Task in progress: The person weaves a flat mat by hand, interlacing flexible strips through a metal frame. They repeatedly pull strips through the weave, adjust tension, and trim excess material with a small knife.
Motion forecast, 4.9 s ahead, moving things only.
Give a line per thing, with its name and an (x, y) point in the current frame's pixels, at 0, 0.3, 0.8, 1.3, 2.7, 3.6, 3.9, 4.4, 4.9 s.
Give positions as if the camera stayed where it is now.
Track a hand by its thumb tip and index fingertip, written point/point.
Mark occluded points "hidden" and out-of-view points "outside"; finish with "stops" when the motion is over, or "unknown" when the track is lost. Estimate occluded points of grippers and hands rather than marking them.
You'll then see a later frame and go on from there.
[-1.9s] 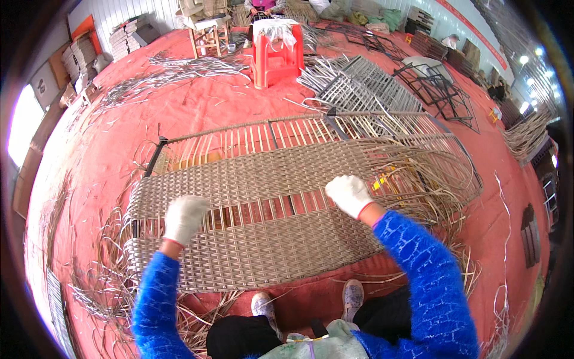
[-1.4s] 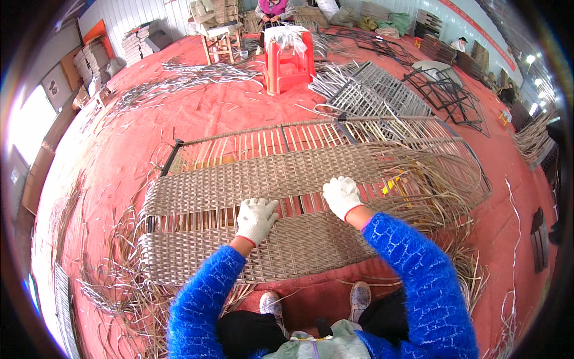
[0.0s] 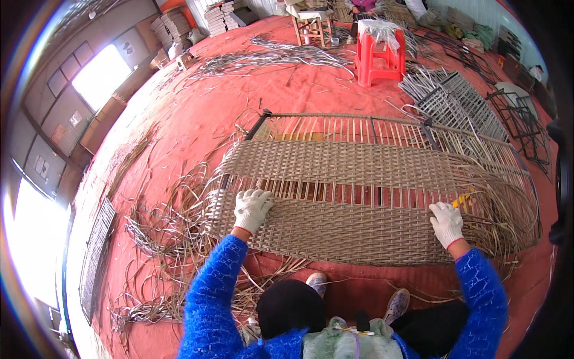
left hand: (271, 201)/(269, 194) (265, 201)/(264, 191) (223, 194)/(224, 188) (206, 191)/(209, 191) (275, 212)/(277, 201) (359, 269)/(368, 260) (351, 274)/(356, 265) (344, 270)/(345, 265) (340, 269)/(342, 265)
right hand: (430, 219)/(430, 208) (432, 220)/(433, 208) (451, 213)/(451, 208) (462, 214)/(463, 215) (437, 201)/(438, 199) (442, 194)/(442, 194) (425, 197)/(425, 196) (448, 199)/(447, 199) (473, 324)/(471, 323)

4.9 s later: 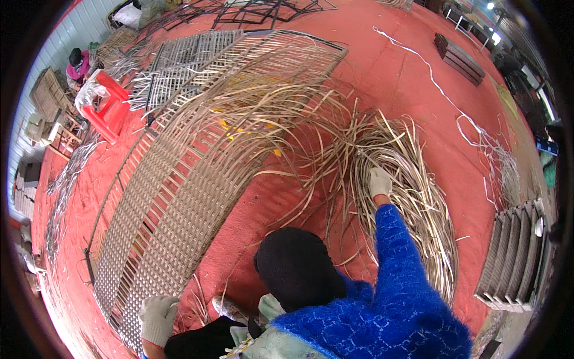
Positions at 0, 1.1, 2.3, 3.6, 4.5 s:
bunch of long tan wicker strips: hidden (366, 169) (237, 192) (106, 256) (142, 226)
left hand: (176, 308)/(176, 303) (182, 302)/(182, 298) (77, 277)/(84, 242) (76, 294)/(82, 291) (94, 264)/(102, 260)
right hand: (371, 168)/(370, 169) (361, 171)/(364, 173) (88, 250)/(91, 260) (83, 244)/(101, 256) (149, 226)/(157, 219)

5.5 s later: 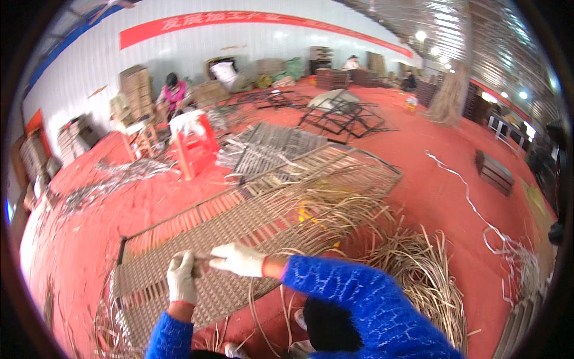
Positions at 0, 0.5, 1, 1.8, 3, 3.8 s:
bunch of long tan wicker strips: (252, 285) (245, 280) (244, 284) (242, 287) (209, 280) (191, 279)
left hand: (186, 252)/(189, 253) (182, 249)/(192, 249) (207, 255)/(215, 249) (204, 256)/(216, 251) (72, 332)/(76, 333) (137, 293)/(137, 292)
right hand: (212, 262)/(218, 261) (221, 254)/(219, 254) (217, 260)/(221, 268) (218, 264)/(221, 276) (260, 252)/(262, 253) (230, 263)/(237, 269)

